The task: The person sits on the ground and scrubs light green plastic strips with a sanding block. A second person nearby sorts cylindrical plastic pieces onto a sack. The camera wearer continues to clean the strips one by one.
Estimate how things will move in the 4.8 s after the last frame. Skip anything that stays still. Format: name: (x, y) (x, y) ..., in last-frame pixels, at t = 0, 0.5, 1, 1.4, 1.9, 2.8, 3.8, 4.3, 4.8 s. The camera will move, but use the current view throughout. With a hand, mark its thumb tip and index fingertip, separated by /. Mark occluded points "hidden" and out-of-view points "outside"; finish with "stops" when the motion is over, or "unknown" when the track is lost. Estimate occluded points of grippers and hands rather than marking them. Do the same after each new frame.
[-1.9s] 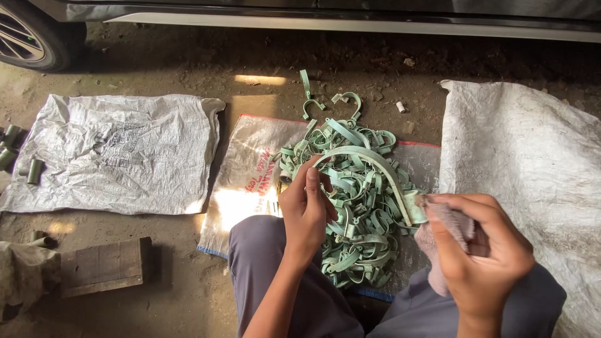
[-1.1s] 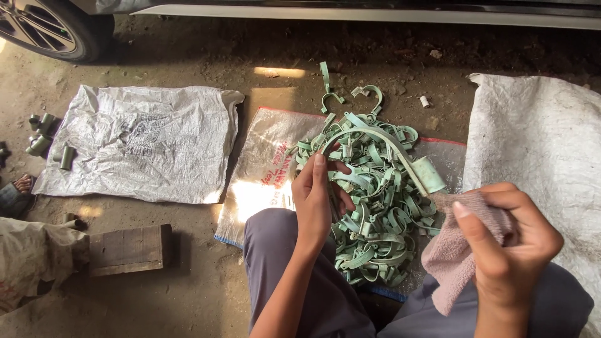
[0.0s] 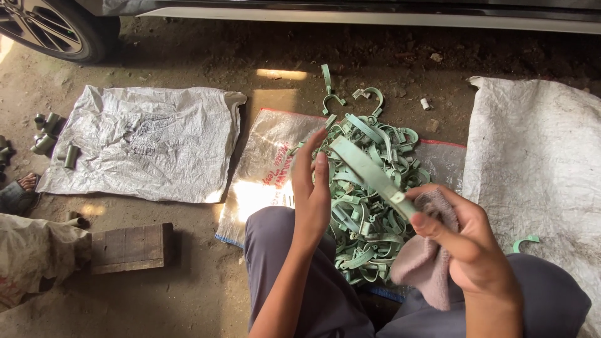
light green U-shaped plastic strip: (362, 164) (324, 134) (306, 129) (308, 132) (311, 138) (331, 137) stops
pink cloth rag: (427, 252) (410, 215) (419, 226) (429, 190) (416, 188) (409, 208) (411, 197) (407, 200) (427, 189)
left hand: (321, 155)/(324, 132) (350, 166)/(358, 151) (343, 168)/(349, 154) (351, 172)/(355, 160) (360, 174)/(359, 163) (373, 177)/(373, 165) (377, 173)/(377, 163) stops
right hand: (412, 219)/(407, 201) (387, 204)/(388, 188) (427, 201)/(416, 185) (421, 190)/(446, 174) (407, 178)/(407, 172) (396, 195)/(406, 204) (406, 185)/(413, 206) (402, 184)/(408, 207) (423, 179)/(431, 201)

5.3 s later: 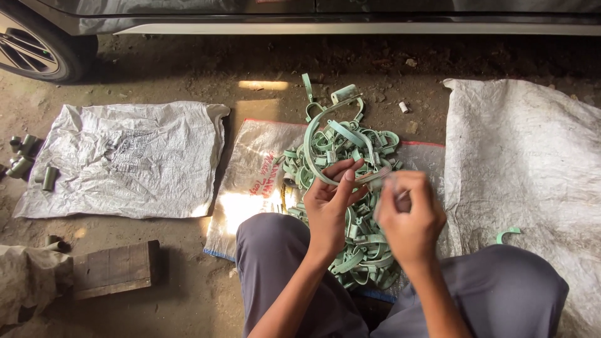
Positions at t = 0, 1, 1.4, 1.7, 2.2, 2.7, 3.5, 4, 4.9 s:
light green U-shaped plastic strip: (308, 143) (290, 141) (296, 149) (300, 147) (305, 142) (300, 137) (301, 136) (310, 137) (314, 136)
pink cloth rag: (398, 193) (377, 197) (381, 202) (386, 201) (420, 176) (383, 192) (412, 189) (392, 199) (395, 198)
left hand: (351, 174)/(355, 167) (332, 167)/(337, 162) (336, 165)/(341, 162) (340, 164)/(342, 161) (337, 164)/(343, 159) (341, 168)/(344, 155) (337, 172)/(344, 159) (342, 172)/(353, 156) (330, 170)/(337, 163)
right hand: (390, 180)/(396, 193) (369, 187)/(375, 192) (370, 187)/(373, 198) (373, 195)/(384, 196) (415, 168)/(424, 159) (376, 183)/(375, 175) (416, 177)/(413, 166) (392, 176)/(394, 167) (417, 180)/(405, 175)

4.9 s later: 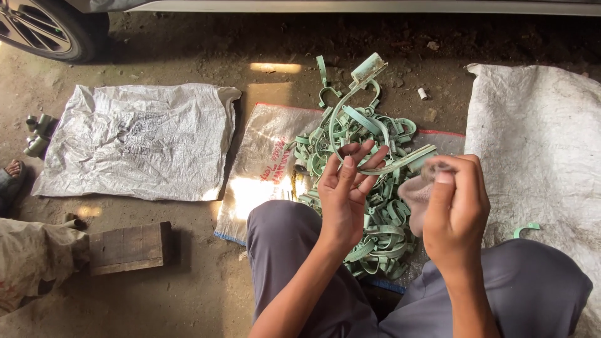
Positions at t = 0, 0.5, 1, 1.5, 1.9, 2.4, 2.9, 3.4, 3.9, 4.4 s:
light green U-shaped plastic strip: (333, 122) (327, 129) (327, 126) (330, 125) (334, 123) (346, 121) (352, 122) (413, 162) (421, 190) (428, 188)
pink cloth rag: (420, 191) (404, 166) (377, 185) (389, 160) (387, 157) (388, 164) (462, 152) (507, 139) (469, 171) (426, 175)
left hand: (350, 159)/(357, 151) (353, 162)/(354, 150) (349, 158)/(350, 143) (350, 155)/(354, 143) (358, 154)/(359, 142) (366, 156)/(366, 143) (364, 154)/(368, 140) (412, 196)/(422, 179) (366, 190)/(403, 183) (403, 192)/(420, 188)
right hand: (447, 172)/(432, 166) (402, 160)/(405, 153) (390, 163)/(385, 159) (401, 155)/(397, 150) (403, 150)/(397, 145) (396, 155)/(390, 150) (469, 137)/(469, 135) (517, 141)/(535, 131) (500, 164)/(522, 142) (450, 159)/(465, 140)

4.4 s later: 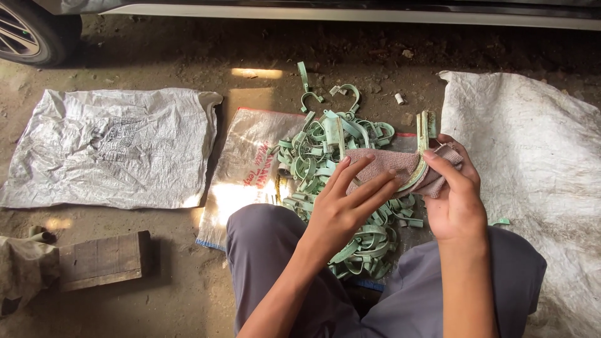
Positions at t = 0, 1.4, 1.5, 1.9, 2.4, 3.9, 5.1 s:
light green U-shaped plastic strip: (406, 184) (314, 131) (307, 131) (330, 139) (360, 153) (379, 173) (393, 170)
pink cloth rag: (404, 171) (415, 180) (421, 183) (447, 180) (418, 166) (413, 175) (482, 167)
left hand: (382, 188)/(398, 183) (326, 161)/(318, 139) (320, 157)/(312, 137) (334, 162)/(335, 147) (362, 173)/(354, 159) (382, 189)/(372, 176) (381, 194)/(376, 179)
right hand: (425, 156)/(438, 138) (473, 149)/(470, 143) (489, 145)/(487, 141) (475, 159)/(450, 142) (387, 165)/(389, 159) (406, 154)/(395, 160) (499, 154)/(486, 133)

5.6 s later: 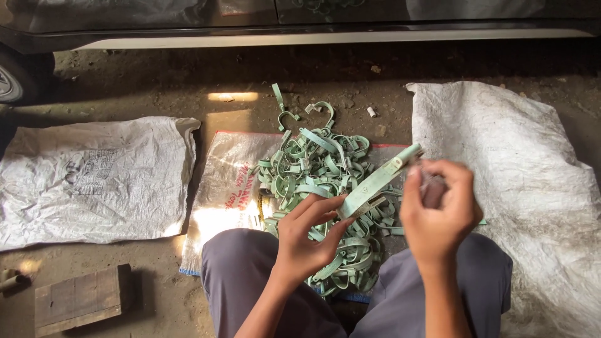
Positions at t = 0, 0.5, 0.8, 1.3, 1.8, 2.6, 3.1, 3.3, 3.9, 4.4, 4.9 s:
light green U-shaped plastic strip: (362, 194) (342, 193) (340, 194) (335, 190) (343, 193) (351, 198) (355, 198) (347, 183) (333, 194) (333, 204) (328, 195)
pink cloth rag: (430, 188) (369, 199) (379, 191) (372, 195) (370, 200) (382, 197) (426, 176) (413, 187) (385, 192) (366, 185) (360, 198)
left hand: (351, 219)/(345, 200) (337, 209)/(334, 192) (334, 208)/(333, 193) (326, 204)/(327, 189) (331, 205)/(335, 192) (341, 209)/(345, 194) (341, 211)/(343, 196) (335, 202)/(334, 186) (338, 201)/(335, 187) (341, 206)/(331, 198) (330, 206)/(324, 195)
right hand: (418, 168)/(429, 171) (354, 185)/(354, 180) (352, 183)/(348, 183) (360, 178)/(357, 188) (361, 176)/(354, 193) (368, 181)/(366, 201) (431, 167)/(416, 170) (435, 159)/(444, 157) (403, 164)/(413, 166) (374, 176)/(383, 174) (346, 185)/(358, 180)

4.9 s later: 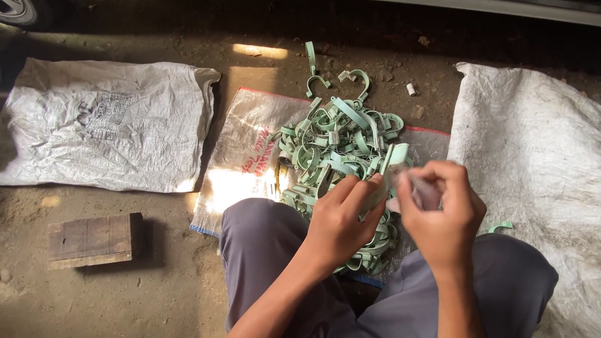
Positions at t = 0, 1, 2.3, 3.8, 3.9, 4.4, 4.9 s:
light green U-shaped plastic strip: (380, 183) (356, 179) (357, 177) (367, 191) (370, 191) (381, 172) (415, 187)
pink cloth rag: (420, 192) (427, 183) (408, 185) (427, 189) (416, 192) (424, 194) (430, 177)
left hand: (380, 196)/(376, 183) (379, 178)/(368, 166) (375, 181)/(363, 163) (383, 195)/(369, 178) (383, 192)/(371, 181) (367, 182)/(375, 177) (388, 198)/(405, 195)
right hand: (404, 175)/(423, 172) (445, 154)/(449, 145) (415, 168)/(400, 159) (438, 171)/(420, 176) (424, 181)/(412, 179) (419, 179)/(412, 173) (451, 176)/(429, 170)

